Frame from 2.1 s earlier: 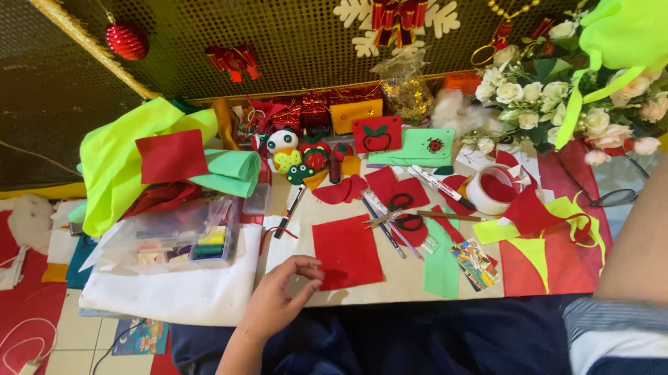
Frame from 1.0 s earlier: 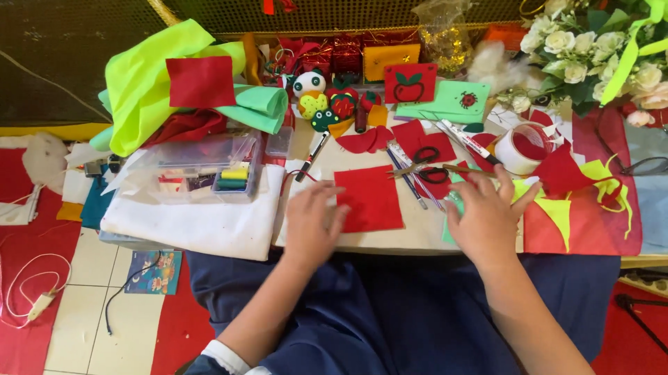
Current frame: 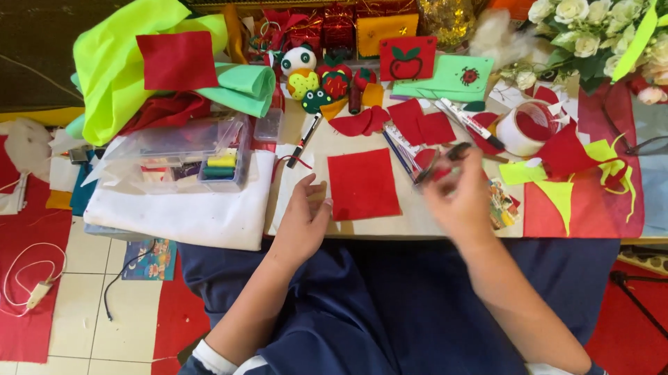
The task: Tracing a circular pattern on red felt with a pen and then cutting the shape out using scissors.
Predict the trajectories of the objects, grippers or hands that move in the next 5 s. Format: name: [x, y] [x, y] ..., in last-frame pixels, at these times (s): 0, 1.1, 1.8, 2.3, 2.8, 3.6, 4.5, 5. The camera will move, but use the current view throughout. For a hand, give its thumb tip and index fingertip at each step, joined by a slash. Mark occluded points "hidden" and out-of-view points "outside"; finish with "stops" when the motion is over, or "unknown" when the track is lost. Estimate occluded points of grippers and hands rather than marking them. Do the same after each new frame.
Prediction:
black-handled scissors: [438, 167] [460, 128] stops
blue pencil: [401, 157] [401, 157] [458, 127] [393, 188] [398, 177] [378, 191] [378, 190] [382, 194]
left hand: [330, 202]/[313, 178] [342, 208]/[333, 166] [349, 212]/[338, 166] [351, 212]/[339, 167] stops
right hand: [422, 181]/[445, 153] [457, 158]/[472, 152] [475, 161]/[487, 159] [399, 179]/[401, 174] [380, 182]/[381, 178] [360, 190]/[362, 188] [360, 191]/[363, 189] [362, 193]/[365, 193]

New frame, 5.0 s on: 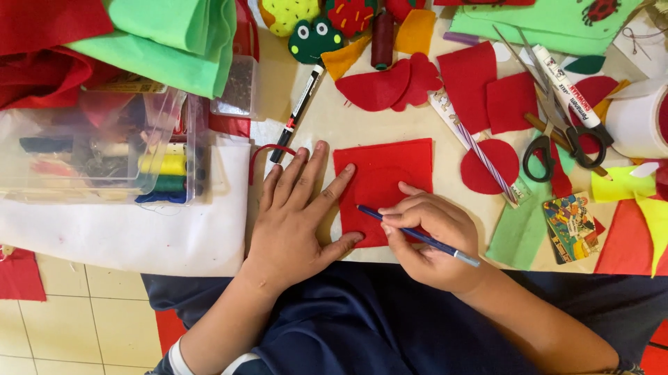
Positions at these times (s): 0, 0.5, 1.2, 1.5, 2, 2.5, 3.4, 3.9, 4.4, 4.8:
blue pencil: [417, 235] [421, 218] [473, 188] [439, 203] [459, 200] [465, 204] [485, 212] [487, 217] [516, 257] [468, 253]
left hand: [364, 234]/[352, 169] [365, 234]/[353, 169] [367, 227]/[354, 164] [367, 226]/[354, 165] [367, 226]/[354, 164] [367, 227]/[354, 164] [366, 226]/[353, 165] [366, 227]/[354, 164] [381, 243]/[379, 183] [385, 237]/[407, 203]
right hand: [384, 223]/[389, 223] [395, 204]/[395, 201] [445, 181]/[443, 171] [411, 191]/[408, 186] [431, 183]/[428, 180] [436, 184]/[434, 185] [452, 192]/[450, 200] [452, 196]/[449, 202] [463, 232]/[479, 231] [440, 228]/[442, 232]

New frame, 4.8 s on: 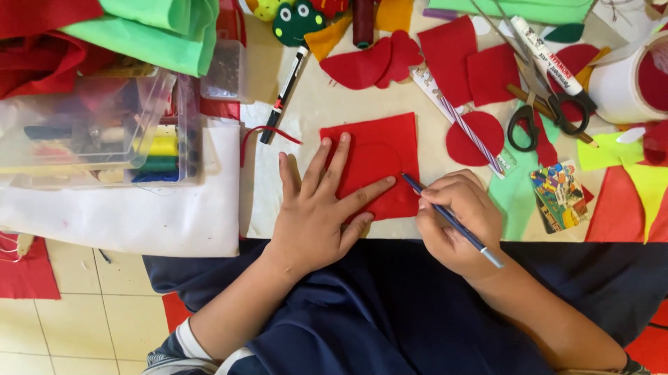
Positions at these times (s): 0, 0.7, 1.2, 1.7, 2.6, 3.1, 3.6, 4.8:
blue pencil: [452, 220] [455, 230] [454, 240] [457, 257] [439, 249] [480, 211] [407, 180] [416, 196]
left hand: [372, 210]/[392, 175] [373, 211]/[392, 175] [374, 214]/[392, 177] [354, 210]/[385, 181] [343, 203]/[372, 176] [336, 200]/[324, 145] [344, 212]/[337, 153] [344, 213]/[336, 154]
right hand: [425, 198]/[427, 202] [427, 203]/[427, 209] [423, 221]/[425, 225] [421, 234]/[425, 242] [403, 229]/[407, 236] [442, 209]/[449, 211] [386, 177]/[377, 172] [391, 192]/[384, 197]

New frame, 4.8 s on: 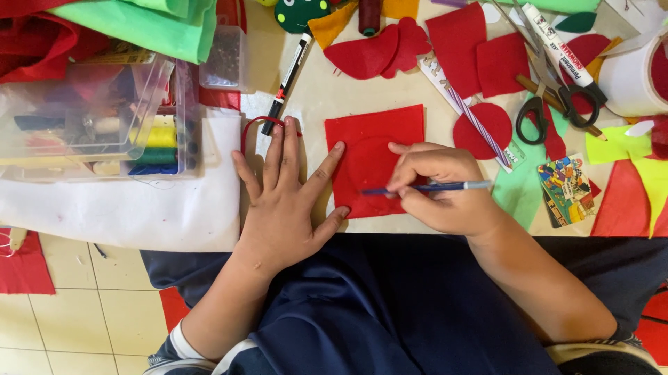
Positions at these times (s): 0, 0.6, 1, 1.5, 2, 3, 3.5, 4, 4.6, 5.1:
blue pencil: [424, 189] [410, 176] [412, 175] [426, 191] [437, 192] [448, 192] [458, 215] [460, 221] [470, 213] [461, 217]
left hand: [348, 206]/[341, 145] [349, 205]/[342, 145] [348, 206]/[341, 145] [348, 206]/[341, 145] [347, 205]/[341, 146] [347, 206]/[341, 145] [363, 212]/[360, 154] [362, 211]/[358, 153] stops
right hand: [398, 185]/[391, 190] [389, 174]/[381, 169] [390, 171]/[383, 167] [399, 189]/[396, 196] [408, 190]/[407, 201] [415, 189]/[420, 201] [425, 211]/[425, 218] [429, 213]/[428, 220] [438, 207]/[439, 214] [430, 214]/[431, 219]

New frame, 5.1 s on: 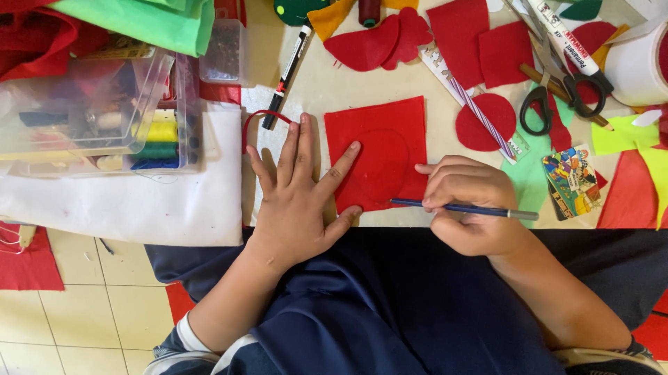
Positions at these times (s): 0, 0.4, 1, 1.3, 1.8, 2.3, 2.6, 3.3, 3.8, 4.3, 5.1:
red felt square: [377, 154] [377, 154] [377, 154] [377, 154] [377, 154] [377, 154] [377, 154] [377, 154] [377, 154] [415, 183] [375, 182]
blue pencil: [462, 208] [521, 93] [516, 87] [516, 87] [516, 87] [551, 59] [507, 142] [513, 106] [515, 58] stops
left hand: [363, 206]/[356, 144] [327, 179]/[303, 119] [340, 188]/[292, 117] [336, 189]/[317, 134] [361, 204]/[339, 139] [418, 241]/[419, 170] [358, 187]/[341, 131] [360, 180]/[336, 119] [373, 187]/[343, 123] [350, 233]/[353, 189] [365, 248]/[345, 173]
right hand: [431, 206]/[432, 211] [543, 104]/[500, 82] [436, 190]/[453, 108] [443, 177]/[462, 170] [451, 168]/[481, 155] [553, 108]/[569, 111] [524, 162]/[546, 156] [514, 138]/[530, 140] [426, 184]/[443, 181] [466, 217]/[502, 197] [529, 106]/[561, 81]

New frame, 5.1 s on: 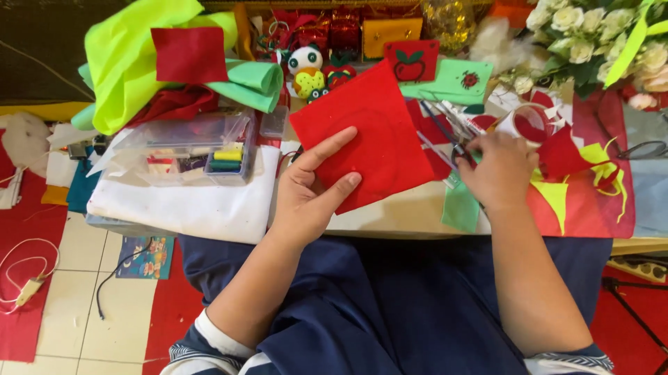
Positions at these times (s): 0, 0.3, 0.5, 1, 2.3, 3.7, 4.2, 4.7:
red felt square: [361, 138] [365, 132] [368, 136] [356, 142] [385, 172] [389, 174] [385, 172] [393, 177]
black-handled scissors: [462, 134] [468, 132] [471, 132] [490, 234] [442, 270] [442, 271] [439, 261] [447, 268]
left hand: [357, 173]/[348, 127] [358, 172]/[347, 125] [364, 176]/[352, 128] [367, 195]/[338, 140] [400, 230]/[365, 181] [402, 234]/[364, 184] [401, 234]/[359, 183] [409, 236]/[372, 188]
right hand: [461, 159]/[475, 144] [463, 158]/[487, 146] [466, 152]/[496, 140] [513, 218]/[466, 215] [436, 317]/[408, 260] [434, 317]/[419, 278] [422, 300]/[425, 284] [438, 311]/[428, 278]

